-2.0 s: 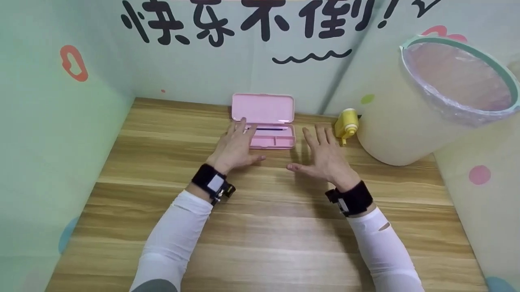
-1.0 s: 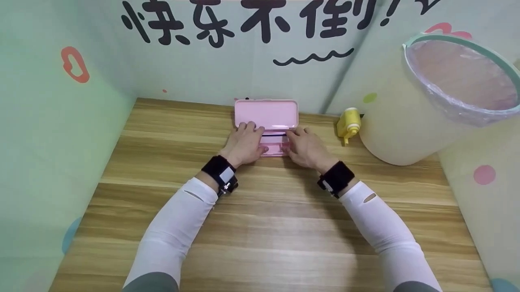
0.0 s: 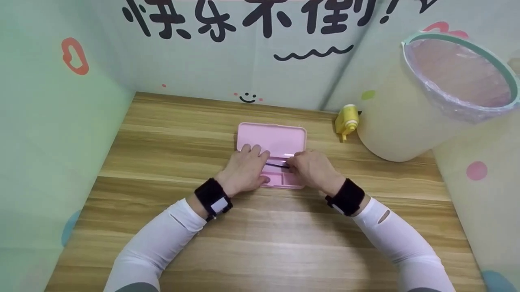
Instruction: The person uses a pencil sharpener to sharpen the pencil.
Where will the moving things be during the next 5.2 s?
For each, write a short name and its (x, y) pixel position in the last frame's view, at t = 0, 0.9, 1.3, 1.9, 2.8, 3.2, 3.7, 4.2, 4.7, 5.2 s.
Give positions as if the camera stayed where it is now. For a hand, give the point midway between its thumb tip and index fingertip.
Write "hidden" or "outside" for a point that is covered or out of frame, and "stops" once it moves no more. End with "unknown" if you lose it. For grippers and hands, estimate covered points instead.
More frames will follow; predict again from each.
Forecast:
pink pencil case: (271, 156) (272, 168) stops
dark pencil: (272, 165) (275, 179) (280, 180) (275, 170) (261, 158) (255, 157) (258, 156) (270, 158) (296, 166) (309, 169)
yellow crank pencil sharpener: (347, 120) (347, 120) (347, 120) (347, 120) (348, 118) (347, 116) (345, 120) (346, 149) (348, 167) (348, 174)
left hand: (266, 162) (268, 172) (279, 170) (273, 165) (263, 153) (258, 151) (260, 150) (273, 150) (293, 158) (305, 165)
right hand: (290, 163) (296, 173) (296, 172) (303, 155) (344, 108) (343, 106) (344, 110) (341, 143) (342, 163) (343, 171)

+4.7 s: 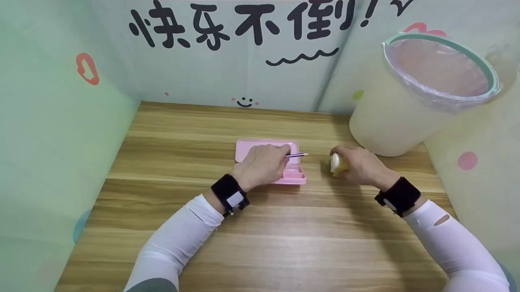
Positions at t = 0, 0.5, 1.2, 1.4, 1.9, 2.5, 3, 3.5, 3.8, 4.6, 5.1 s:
dark pencil: (284, 157) (298, 161) (307, 167) (309, 167) (312, 168) (315, 168) hidden hidden hidden (318, 168) (306, 167)
yellow crank pencil sharpener: (340, 164) (339, 169) (339, 170) (340, 170) (339, 172) (337, 175) (337, 173) (337, 172) (338, 174) (350, 176) (337, 176)
left hand: (285, 154) (296, 160) (303, 163) (304, 163) (310, 165) (315, 163) (322, 165) (329, 169) (330, 168) (342, 170) (328, 170)
right hand: (334, 160) (335, 167) (334, 168) (335, 168) (333, 172) (332, 172) (332, 170) (332, 168) (334, 170) (353, 181) (340, 180)

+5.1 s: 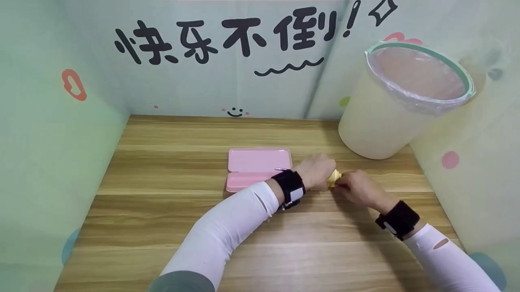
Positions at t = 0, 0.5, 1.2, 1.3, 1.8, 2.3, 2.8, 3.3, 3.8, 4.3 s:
right hand: (334, 182) (334, 183) (344, 177) (344, 177) (346, 174) (342, 172) (341, 172) (341, 166) (338, 162) (337, 168)

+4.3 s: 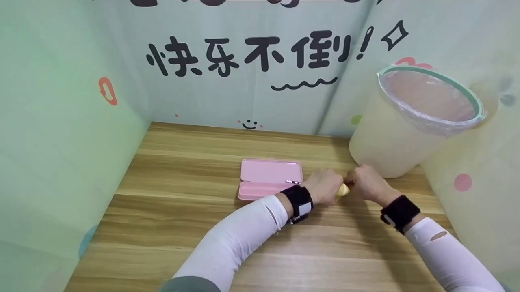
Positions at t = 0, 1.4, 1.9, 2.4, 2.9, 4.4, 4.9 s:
right hand: (348, 179) (341, 194) (342, 200) (347, 205) (350, 203) (352, 174) (353, 173)

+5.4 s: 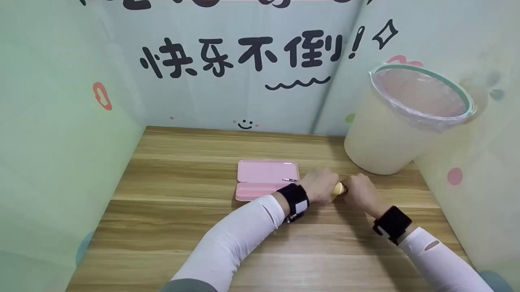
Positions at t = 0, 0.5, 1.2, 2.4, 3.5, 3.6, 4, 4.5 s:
right hand: (346, 188) (340, 189) (336, 200) (350, 187) (343, 179) (343, 184) (344, 188) (333, 196)

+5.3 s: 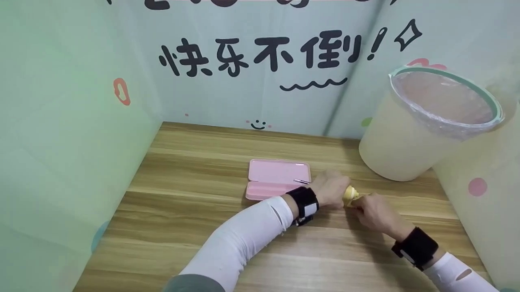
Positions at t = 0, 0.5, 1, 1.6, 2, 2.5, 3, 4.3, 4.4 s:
right hand: (351, 205) (347, 208) (357, 203) (357, 189) (360, 181) (358, 189) (356, 196) (348, 204) (348, 205)

